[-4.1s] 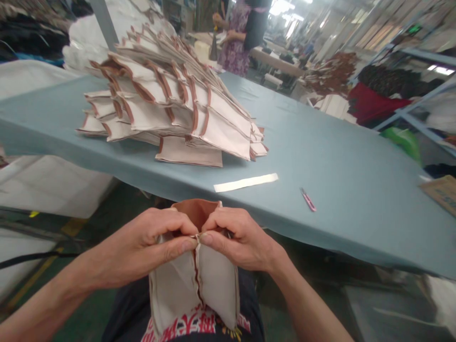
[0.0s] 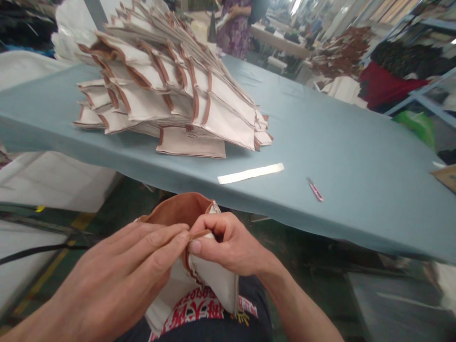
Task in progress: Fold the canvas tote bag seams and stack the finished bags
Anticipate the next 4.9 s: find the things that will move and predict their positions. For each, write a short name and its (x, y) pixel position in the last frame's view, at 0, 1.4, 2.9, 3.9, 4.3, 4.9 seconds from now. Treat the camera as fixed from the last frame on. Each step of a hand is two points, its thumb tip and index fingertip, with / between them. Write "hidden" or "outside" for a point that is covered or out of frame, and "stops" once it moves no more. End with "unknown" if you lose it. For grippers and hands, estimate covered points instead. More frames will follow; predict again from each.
cream canvas tote bag with brown lining: (194, 261) (178, 261) (184, 264) (220, 255) (222, 253) (212, 259)
left hand: (160, 257)/(194, 246) (183, 240)/(173, 264) (157, 233)/(161, 243) (208, 226)/(206, 247) (208, 227)/(198, 247) (200, 227)/(193, 244)
right hand: (172, 261)/(193, 252) (191, 249)/(198, 263) (202, 252)/(221, 250) (208, 239)/(226, 237) (209, 244)/(225, 240) (210, 230)/(220, 237)

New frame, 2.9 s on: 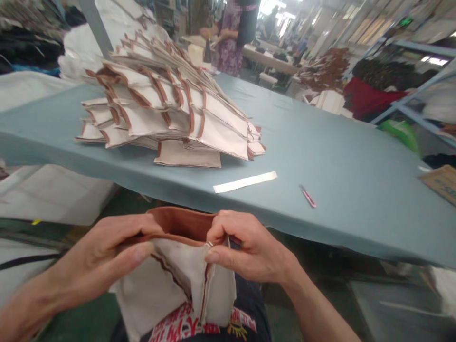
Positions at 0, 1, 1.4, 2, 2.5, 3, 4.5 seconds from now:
cream canvas tote bag with brown lining: (180, 271) (214, 262) (216, 260) (207, 266) (199, 262) (201, 265) (204, 265)
left hand: (155, 242)/(158, 252) (203, 234)/(201, 255) (203, 235)/(193, 255) (196, 235)/(189, 252) (193, 238)/(188, 257) (191, 234)/(188, 254) (204, 241)/(196, 263)
right hand: (196, 257)/(214, 257) (202, 246)/(220, 244) (202, 250)/(220, 247) (205, 238)/(215, 245) (200, 231)/(198, 239) (204, 228)/(203, 240) (212, 235)/(206, 246)

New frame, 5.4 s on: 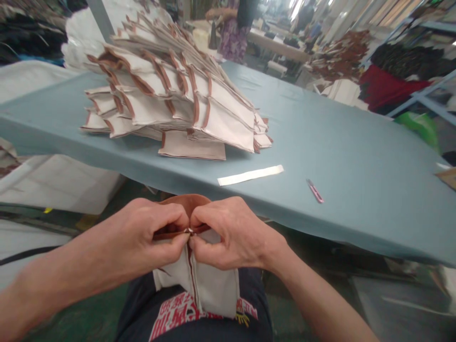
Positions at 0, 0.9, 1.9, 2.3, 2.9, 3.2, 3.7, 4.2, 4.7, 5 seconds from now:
cream canvas tote bag with brown lining: (196, 262) (205, 260) (205, 265) (206, 262) (203, 258) (209, 262) (201, 274) (204, 275) (213, 267) (213, 253)
left hand: (177, 232)/(168, 248) (173, 232)/(192, 237) (178, 249)/(187, 256) unknown
right hand: (195, 240)/(202, 243) (188, 240)/(202, 238) (203, 251)/(210, 254) (204, 247)/(215, 251) (201, 260)/(216, 260) (191, 246)/(215, 253) (186, 262)/(207, 270) (194, 255)/(209, 271) (204, 243)/(205, 250) (205, 237)/(207, 250)

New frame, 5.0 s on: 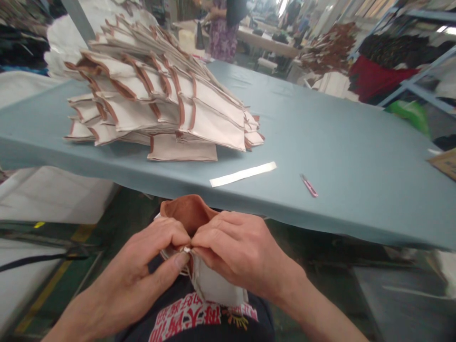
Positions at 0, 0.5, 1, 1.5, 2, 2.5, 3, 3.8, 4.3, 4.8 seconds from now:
cream canvas tote bag with brown lining: (199, 260) (200, 254) (194, 264) (192, 264) (190, 262) (189, 273) (194, 275) (196, 268) (196, 262) (176, 256)
left hand: (182, 246)/(180, 267) (190, 242)/(186, 267) (184, 250)/(184, 271) (179, 246)/(166, 271) (177, 242)/(180, 255) (170, 251)/(176, 268) unknown
right hand: (189, 245)/(194, 257) (198, 239)/(206, 254) (197, 244)/(197, 252) (190, 246)/(192, 252) (189, 238)/(187, 246) (179, 249)/(201, 260) (164, 283)/(190, 260) (189, 257)/(199, 252) (188, 225)/(200, 237) (185, 247)/(207, 253)

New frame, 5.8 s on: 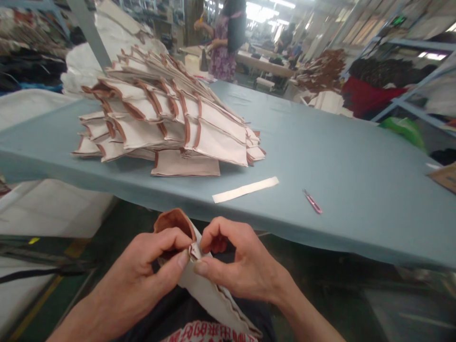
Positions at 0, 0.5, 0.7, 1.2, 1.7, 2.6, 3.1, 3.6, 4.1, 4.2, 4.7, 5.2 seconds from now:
cream canvas tote bag with brown lining: (199, 274) (205, 285) (206, 290) (202, 288) (196, 289) (190, 284) (185, 285) (186, 287) (191, 261) (193, 255) (198, 239) (211, 237)
left hand: (189, 250)/(193, 275) (197, 270)/(205, 296) (196, 273)/(204, 300) (197, 274)/(192, 296) (194, 271)/(188, 293) (193, 265)/(194, 285) (190, 268)/(191, 286) (185, 261)/(191, 275) (197, 240)/(200, 257) (201, 239)/(199, 258) (195, 218)/(195, 233) (220, 197)/(218, 208)
right hand: (187, 265)/(202, 255) (186, 292)/(210, 273) (187, 303)/(210, 277) (200, 279)/(206, 280) (191, 278)/(199, 282) (197, 274)/(200, 278) (202, 283)/(195, 282) (203, 280)/(195, 279) (220, 251)/(206, 243) (224, 231)/(218, 225) (218, 201)/(219, 205) (228, 190)/(227, 198)

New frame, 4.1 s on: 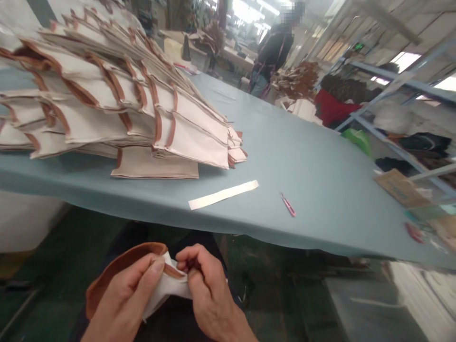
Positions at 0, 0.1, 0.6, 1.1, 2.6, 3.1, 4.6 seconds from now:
cream canvas tote bag with brown lining: (158, 283) (162, 274) (168, 254) (185, 250) (185, 250) (185, 250) (175, 298)
white fabric strip: (224, 195) (224, 195) (225, 193) (225, 191) (226, 189) (262, 179) (176, 260)
left hand: (165, 260)/(169, 277) (171, 257)/(168, 278) (164, 231)/(164, 249) (197, 205)/(194, 216) (196, 210)/(199, 200) (199, 213)/(206, 198) (176, 263)/(169, 301)
right hand: (193, 269)/(177, 261) (199, 245)/(192, 238) (195, 207)/(196, 211) (206, 196)/(205, 204) (254, 179)/(249, 178) (292, 158)/(288, 161) (177, 263)/(173, 278)

